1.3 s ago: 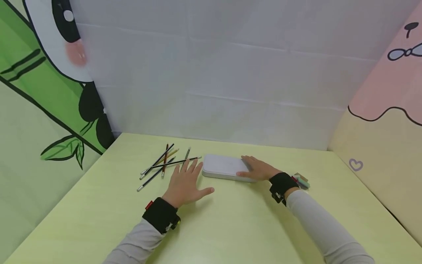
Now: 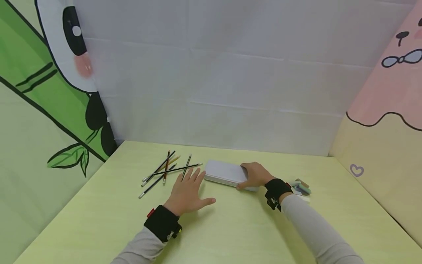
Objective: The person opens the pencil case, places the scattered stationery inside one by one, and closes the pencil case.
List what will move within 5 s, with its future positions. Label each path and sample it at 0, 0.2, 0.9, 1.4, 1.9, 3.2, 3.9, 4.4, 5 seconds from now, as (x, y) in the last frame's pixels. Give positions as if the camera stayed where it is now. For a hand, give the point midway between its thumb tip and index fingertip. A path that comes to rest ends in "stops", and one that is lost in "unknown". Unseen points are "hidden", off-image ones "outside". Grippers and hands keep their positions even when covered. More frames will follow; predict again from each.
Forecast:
white pencil case: (230, 175) (230, 173) (215, 170) (214, 170) (216, 173) (218, 171) (220, 175) (223, 176) (228, 175)
left hand: (204, 184) (204, 184) (207, 181) (212, 179) (212, 171) (206, 156) (208, 159) (210, 160) (214, 159)
right hand: (232, 176) (233, 174) (220, 176) (219, 178) (220, 180) (219, 180) (220, 182) (223, 182) (228, 182)

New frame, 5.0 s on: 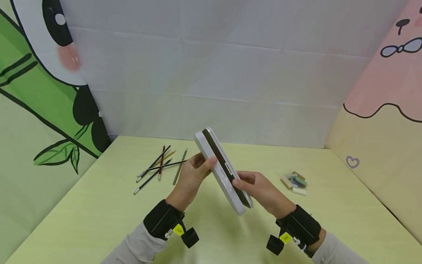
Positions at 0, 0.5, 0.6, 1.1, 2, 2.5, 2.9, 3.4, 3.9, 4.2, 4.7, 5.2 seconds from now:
white pencil case: (224, 171) (223, 170) (223, 170) (222, 171) (222, 174) (222, 174) (223, 176) (223, 178) (223, 179) stops
left hand: (209, 155) (209, 155) (208, 156) (207, 157) (200, 154) (195, 153) (194, 154) stops
right hand: (223, 178) (224, 177) (224, 177) (227, 179) (232, 171) (234, 169) (237, 169) (239, 169) (240, 169) (240, 169) (244, 168) (247, 166)

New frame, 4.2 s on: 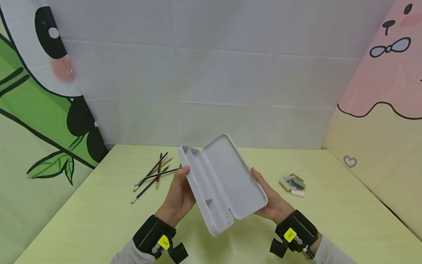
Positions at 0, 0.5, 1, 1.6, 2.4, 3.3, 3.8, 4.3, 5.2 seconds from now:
white pencil case: (221, 184) (222, 185) (223, 185) (223, 185) (212, 172) (209, 171) (218, 173) (221, 187) (223, 185)
left hand: (188, 162) (189, 162) (188, 162) (187, 162) (177, 155) (177, 159) (168, 159) (180, 162) (189, 163)
right hand: (237, 173) (241, 172) (243, 170) (244, 171) (244, 166) (235, 174) (244, 175) (248, 182) (244, 169)

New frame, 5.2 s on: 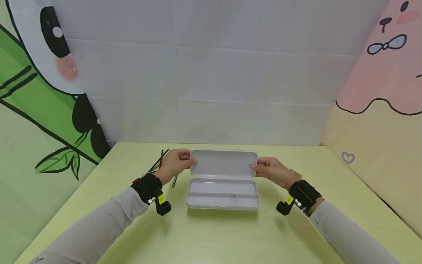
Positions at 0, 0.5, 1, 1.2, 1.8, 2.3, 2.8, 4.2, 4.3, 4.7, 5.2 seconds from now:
white pencil case: (223, 180) (224, 178) (224, 177) (224, 178) (224, 177) (225, 171) stops
black pencil: (169, 166) (169, 166) (169, 166) (169, 166) (169, 166) (169, 166) (169, 166) (183, 145) (188, 145) (206, 151) (220, 163)
left hand: (191, 159) (193, 158) (193, 160) (193, 161) (191, 156) (169, 154) (166, 163) (170, 151) (174, 150) (194, 154) (206, 164)
right hand: (244, 165) (242, 162) (240, 162) (240, 163) (240, 162) (242, 157) (245, 150) stops

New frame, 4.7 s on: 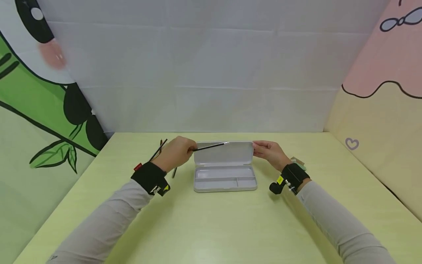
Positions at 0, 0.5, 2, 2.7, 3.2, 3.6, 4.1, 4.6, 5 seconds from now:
black pencil: (201, 148) (217, 160) (225, 168) stops
dark patterned pencil: (175, 172) (175, 172) (175, 172) (175, 172) (175, 172) (175, 172) (185, 156) (187, 153) (184, 144)
left hand: (189, 151) (202, 161) (214, 168) (212, 164) (190, 155) (173, 155) (176, 159) (176, 157) (173, 153)

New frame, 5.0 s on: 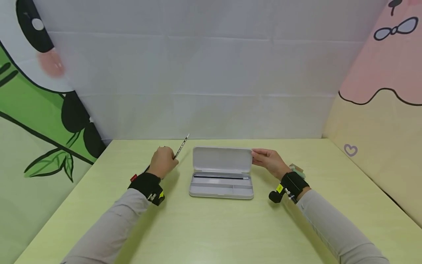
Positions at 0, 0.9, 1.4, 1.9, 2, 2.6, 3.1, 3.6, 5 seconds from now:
dark patterned pencil: (177, 154) (197, 150) (209, 155) (217, 159) (217, 160) (217, 167) (220, 175) (222, 180) (221, 181)
left hand: (168, 162) (189, 155) (200, 158) (206, 163) (206, 164) (207, 171) (208, 178) (210, 180) (163, 158)

